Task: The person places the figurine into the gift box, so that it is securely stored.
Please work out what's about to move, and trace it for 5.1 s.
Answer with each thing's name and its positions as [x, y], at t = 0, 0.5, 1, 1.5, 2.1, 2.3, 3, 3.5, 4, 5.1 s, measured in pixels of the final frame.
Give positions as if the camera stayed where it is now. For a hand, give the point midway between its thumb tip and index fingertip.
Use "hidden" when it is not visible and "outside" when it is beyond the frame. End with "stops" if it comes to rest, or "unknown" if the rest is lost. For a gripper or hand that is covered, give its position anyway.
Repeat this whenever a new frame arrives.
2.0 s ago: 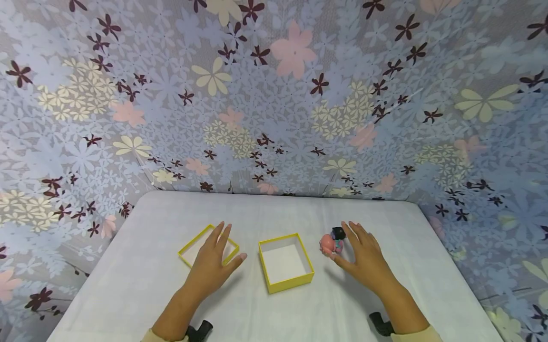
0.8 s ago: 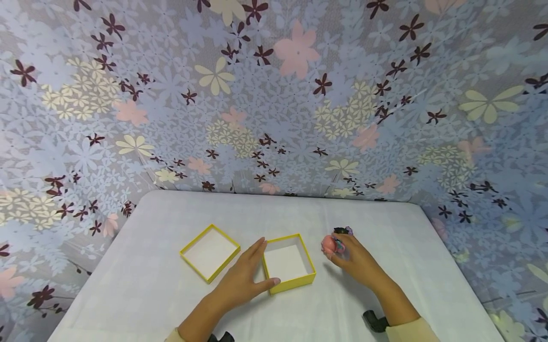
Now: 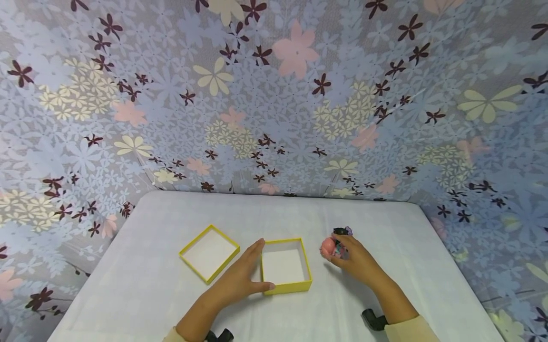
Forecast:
pink figurine: [330, 249] [330, 252] [331, 255] [332, 255] [333, 252] [333, 251] [326, 252] [318, 254] [308, 255] [288, 262]
right hand: [336, 244] [336, 247] [337, 254] [338, 254] [338, 249] [337, 246] [328, 247] [321, 250] [310, 253] [291, 258]

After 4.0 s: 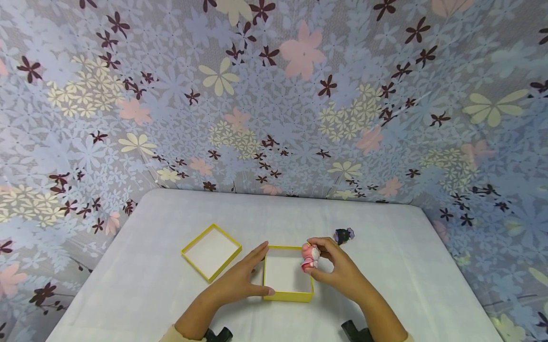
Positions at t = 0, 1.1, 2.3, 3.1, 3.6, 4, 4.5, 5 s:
pink figurine: [310, 256] [290, 262] [277, 271] [276, 273] stops
right hand: [312, 254] [293, 258] [282, 270] [283, 272] [283, 273] [282, 270] [288, 262] [297, 256]

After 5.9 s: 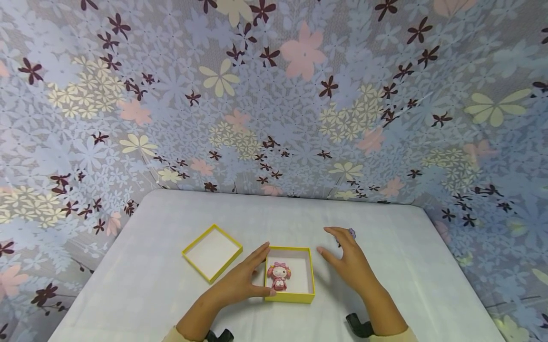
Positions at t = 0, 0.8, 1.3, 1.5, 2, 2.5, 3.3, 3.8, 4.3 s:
black and purple figurine: [348, 235] [348, 235] [348, 235] [344, 237] [345, 238] [342, 240] [333, 247] stops
right hand: [326, 237] [340, 233] [343, 230] [345, 230] [347, 231] [346, 239] [338, 246] [336, 247] [334, 243]

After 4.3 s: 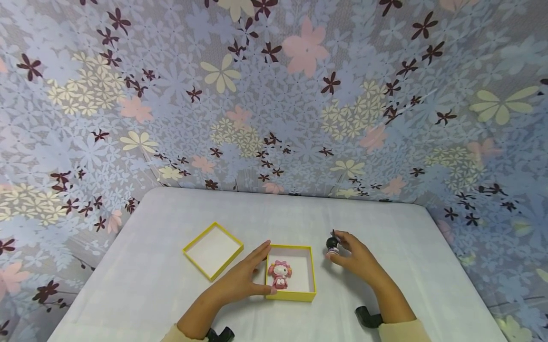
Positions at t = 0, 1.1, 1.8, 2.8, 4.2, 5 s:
black and purple figurine: [333, 245] [325, 248] [316, 254] [302, 266] [299, 274] [301, 275]
right hand: [335, 241] [325, 246] [315, 252] [303, 263] [301, 273] [300, 272]

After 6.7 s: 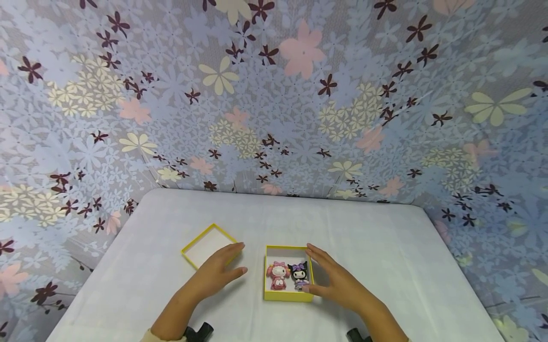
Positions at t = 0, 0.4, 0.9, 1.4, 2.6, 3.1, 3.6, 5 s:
yellow gift box lid: [211, 251] [211, 251] [214, 251] [230, 249] [224, 249] [231, 245] [242, 247] [272, 258]
left hand: [253, 255] [252, 260] [253, 261] [253, 248] [227, 233] [230, 229] [237, 231] [262, 244]

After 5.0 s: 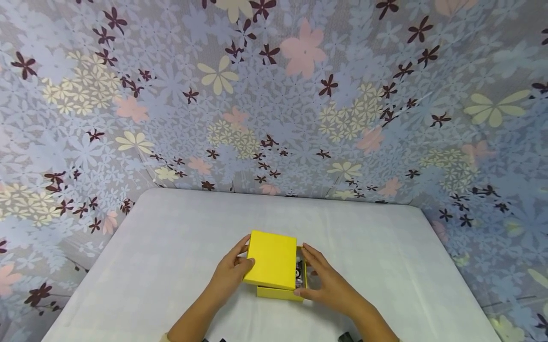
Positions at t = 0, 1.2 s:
yellow gift box lid: [271, 259] [283, 263]
left hand: [261, 245] [275, 260]

